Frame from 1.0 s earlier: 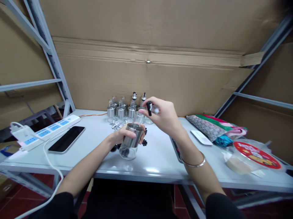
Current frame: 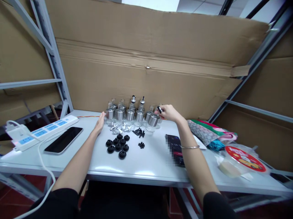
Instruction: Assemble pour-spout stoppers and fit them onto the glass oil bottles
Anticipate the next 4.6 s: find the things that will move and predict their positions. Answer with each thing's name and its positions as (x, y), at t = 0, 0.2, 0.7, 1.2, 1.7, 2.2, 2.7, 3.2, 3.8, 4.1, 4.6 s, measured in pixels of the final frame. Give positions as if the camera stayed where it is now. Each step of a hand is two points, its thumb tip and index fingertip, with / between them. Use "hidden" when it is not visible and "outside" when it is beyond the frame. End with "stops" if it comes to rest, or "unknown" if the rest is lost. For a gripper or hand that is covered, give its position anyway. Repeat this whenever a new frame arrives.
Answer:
silver metal pour spout: (162, 110) (159, 108) (152, 114) (145, 119) (137, 126) (135, 128) (132, 130) (128, 126) stops
round black stopper base: (159, 110) (157, 108) (154, 108) (152, 108) (136, 127) (134, 128) hidden hidden hidden hidden hidden
right hand: (157, 113)/(159, 116) (154, 112)/(156, 115) (153, 111)/(153, 112) (145, 107)/(145, 112) (131, 127)/(136, 124) (130, 130)/(133, 126) (142, 118)/(144, 128) (151, 134)/(148, 134) (152, 135)/(147, 136) (149, 133)/(145, 132) (149, 134)/(147, 137)

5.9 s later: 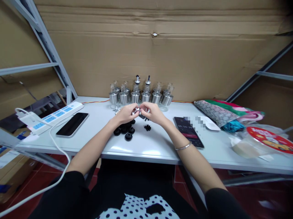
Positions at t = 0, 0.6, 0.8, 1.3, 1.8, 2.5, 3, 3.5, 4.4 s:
tiny black spout cap: hidden hidden hidden (145, 120) (150, 124) (149, 124) (146, 121) (147, 125) hidden
left hand: (139, 113)/(137, 113) (140, 112)/(139, 112) (141, 112)/(138, 111) (138, 107)/(135, 107) (139, 109)/(136, 109) (139, 110)/(137, 109) (138, 107)/(136, 107) (137, 109)/(135, 108) (139, 107)/(136, 107)
right hand: (141, 110)/(140, 111) (140, 110)/(143, 114) (140, 107)/(143, 113) (143, 117)/(147, 120) (152, 122)/(152, 123) (154, 125)/(152, 124) (151, 123)/(148, 123) (150, 124)/(148, 126) (140, 114)/(142, 115)

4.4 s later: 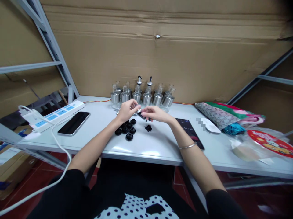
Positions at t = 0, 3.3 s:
silver metal pour spout: (138, 111) (133, 101)
left hand: (141, 107)/(137, 107) (140, 104)/(135, 101)
right hand: (141, 114)/(143, 116) (169, 210)/(165, 216)

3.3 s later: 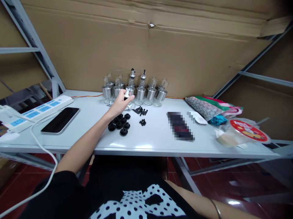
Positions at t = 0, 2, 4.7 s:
silver metal pour spout: (127, 94) hidden (137, 148)
left hand: (133, 98)/(129, 95) (150, 162)/(152, 166) (148, 150)/(150, 134)
right hand: (163, 197)/(159, 203) (159, 167)/(155, 169) (166, 151)/(167, 147)

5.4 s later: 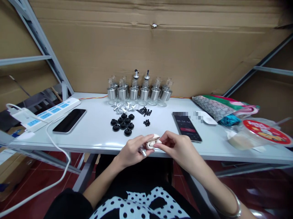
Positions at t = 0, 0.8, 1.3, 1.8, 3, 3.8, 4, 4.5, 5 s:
silver metal pour spout: (142, 150) (140, 145) (139, 144) (139, 129) (136, 104) (132, 103) (131, 104) (127, 106) (126, 104)
cream earbud case: (152, 142) (153, 143) (206, 123) (204, 120) stops
left hand: (153, 151)/(154, 135) (152, 146)/(153, 135) (151, 144)/(152, 138) (148, 127)/(145, 120) (142, 111)/(140, 101) (136, 107)/(136, 101) (136, 110)/(135, 103) (132, 113)/(128, 105) (131, 111)/(128, 103)
right hand: (154, 144)/(161, 143) (151, 147)/(155, 145) (200, 122)/(199, 121) (172, 113)/(168, 111) (140, 97)/(141, 109) (135, 100)/(136, 108) (134, 102)/(135, 109) (129, 107)/(131, 110) (131, 107)/(128, 105)

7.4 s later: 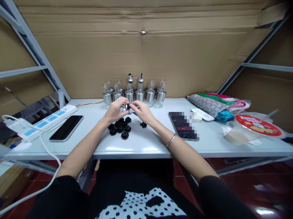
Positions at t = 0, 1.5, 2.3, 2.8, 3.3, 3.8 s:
round black stopper base: (128, 106) (131, 107) (132, 105) (132, 125) stops
left hand: (129, 109)/(128, 106) (130, 110)/(128, 104) (126, 114)/(125, 107) (125, 115)/(125, 108) (125, 114)/(125, 108) (124, 111)/(123, 107)
right hand: (130, 105)/(130, 107) (135, 108)/(130, 109) (134, 107)/(131, 104) (136, 125)/(131, 124) (135, 122)/(129, 119) (138, 115)/(132, 113)

